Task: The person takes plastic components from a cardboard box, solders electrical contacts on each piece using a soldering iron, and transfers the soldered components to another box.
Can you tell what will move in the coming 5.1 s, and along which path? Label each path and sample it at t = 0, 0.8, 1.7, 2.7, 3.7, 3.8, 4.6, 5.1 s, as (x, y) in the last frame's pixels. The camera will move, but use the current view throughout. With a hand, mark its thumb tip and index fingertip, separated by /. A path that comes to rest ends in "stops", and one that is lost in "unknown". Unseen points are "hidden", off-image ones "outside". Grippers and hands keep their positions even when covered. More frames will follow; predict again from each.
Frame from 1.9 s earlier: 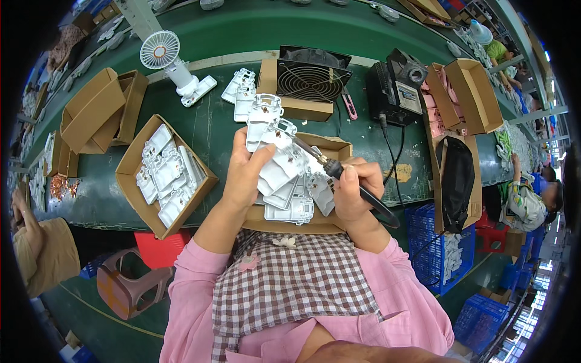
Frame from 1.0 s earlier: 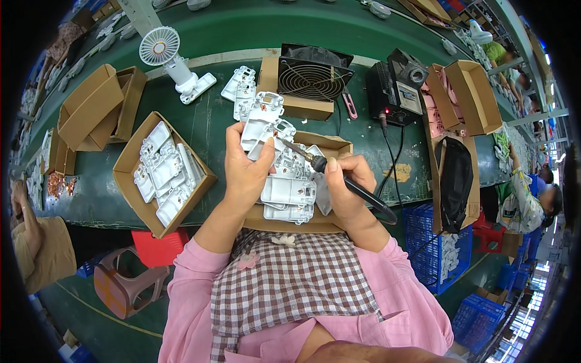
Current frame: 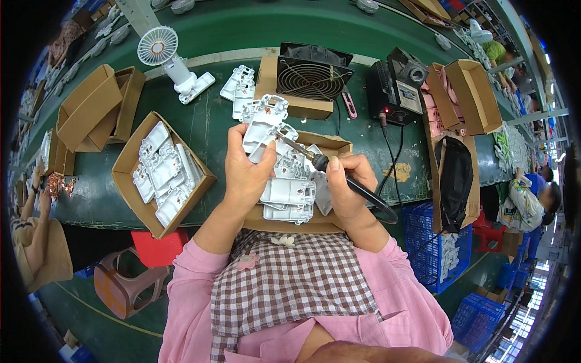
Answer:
black-handled soldering iron: (334, 172) (345, 178) (336, 171) hidden (338, 177) stops
stack of white plastic housings: (264, 128) (257, 130) (268, 137) (272, 140) (268, 146) (268, 146) (269, 146) (272, 149)
left hand: (274, 144)/(257, 129) (265, 140)/(241, 118) (270, 143)/(268, 135) (273, 147)/(269, 137) (272, 144)/(274, 136) (271, 144)/(274, 136) (271, 143)/(275, 140) (275, 147)/(279, 141)
right hand: (329, 163)/(335, 167) (344, 175)/(351, 174) (332, 163)/(337, 167) unknown

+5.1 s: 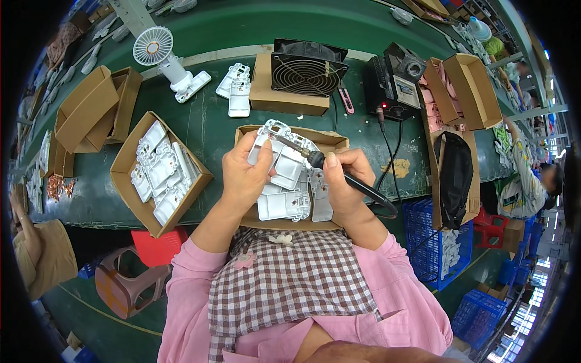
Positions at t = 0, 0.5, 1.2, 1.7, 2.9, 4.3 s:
black-handled soldering iron: (331, 169) (343, 172) (342, 168) (340, 166) stops
stack of white plastic housings: (268, 145) (268, 140) (250, 174) stops
stack of white plastic housings: hidden hidden (161, 171) (148, 178) (151, 179) (165, 205)
left hand: (270, 143)/(274, 137) (270, 143)/(272, 136) (162, 174)/(155, 166) (147, 184)/(131, 179) (155, 174)/(147, 165) (168, 217)/(163, 184)
right hand: (326, 160)/(331, 163) (347, 162)/(349, 170) (344, 158)/(347, 164) (341, 158)/(344, 164) (331, 157)/(338, 162) (338, 153)/(342, 163)

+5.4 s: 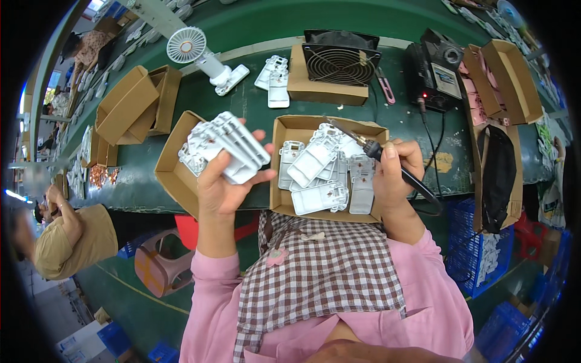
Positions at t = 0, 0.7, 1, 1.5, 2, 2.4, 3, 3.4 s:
black-handled soldering iron: (383, 158) (375, 162) (371, 158) (369, 156) (370, 156) (368, 156) (383, 162) (381, 160)
stack of white plastic housings: (231, 148) (298, 119) (299, 120) (301, 121) stops
left hand: (223, 154)/(242, 121) (316, 133)/(308, 114) (316, 134)/(308, 117) (318, 135)/(308, 118) (318, 135)/(311, 118) (320, 137)/(309, 118) (323, 139)/(312, 112) (310, 123)/(314, 115)
right hand: (387, 147)/(390, 155) (374, 155)/(380, 156) (367, 148)/(371, 152) (365, 147)/(370, 152) (367, 148)/(373, 151) (364, 148)/(369, 150) (385, 158)/(389, 156) (379, 153)/(384, 153)

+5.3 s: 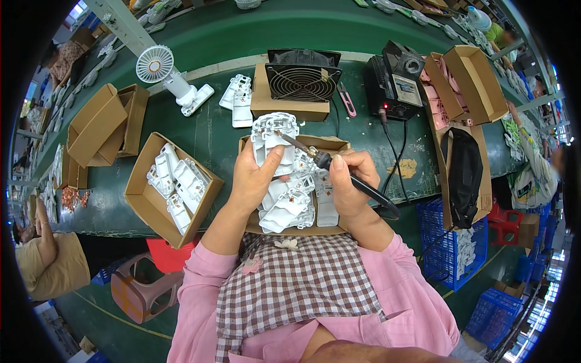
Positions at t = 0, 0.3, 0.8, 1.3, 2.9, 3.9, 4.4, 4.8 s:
stack of white plastic housings: (274, 142) (260, 135) (229, 138) (268, 144) (268, 144) (270, 145) (247, 143) (248, 137)
left hand: (281, 148)/(280, 140) (275, 149)/(262, 133) (225, 136)/(236, 126) (268, 146)/(264, 129) (267, 151)/(256, 123) (271, 152)/(259, 121) (249, 138)/(231, 115) (250, 141)/(235, 120)
right hand: (331, 162)/(338, 164) (345, 165)/(348, 167) (344, 167)/(349, 167) (346, 171)/(351, 170) (329, 166)/(335, 168) (337, 164)/(342, 170) (345, 170)/(347, 171) (344, 171)/(347, 171)

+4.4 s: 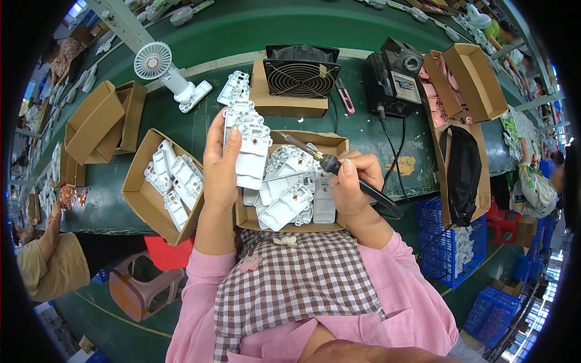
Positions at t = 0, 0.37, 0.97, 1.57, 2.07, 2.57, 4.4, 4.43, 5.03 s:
stack of white plastic housings: (246, 139) (247, 132) (262, 132) (263, 132) (267, 134) (262, 133) (268, 142) stops
left hand: (247, 134)/(229, 110) (249, 136)/(234, 116) (264, 141)/(253, 120) (265, 141)/(253, 120) (268, 144)/(258, 121) (264, 144)/(253, 120) (262, 145)/(266, 135) stops
right hand: (344, 166)/(346, 167) (343, 167)/(345, 167) (326, 162)/(332, 165) (327, 161)/(333, 164) (327, 160)/(333, 162) (337, 159)/(341, 165) stops

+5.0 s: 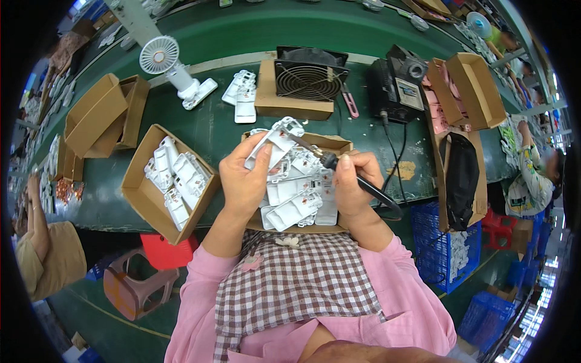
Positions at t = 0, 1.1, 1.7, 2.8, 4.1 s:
black-handled soldering iron: (341, 169) (355, 172) (350, 170) stops
stack of white plastic housings: (177, 209) (177, 209) (182, 200) (168, 213) (162, 170)
left hand: (269, 147)/(271, 136) (185, 177)/(193, 167) (184, 210)/(170, 208) (167, 222)/(165, 204) (169, 174)/(155, 173)
right hand: (342, 159)/(345, 165) (359, 163)/(361, 168) (356, 160)/(357, 165) stops

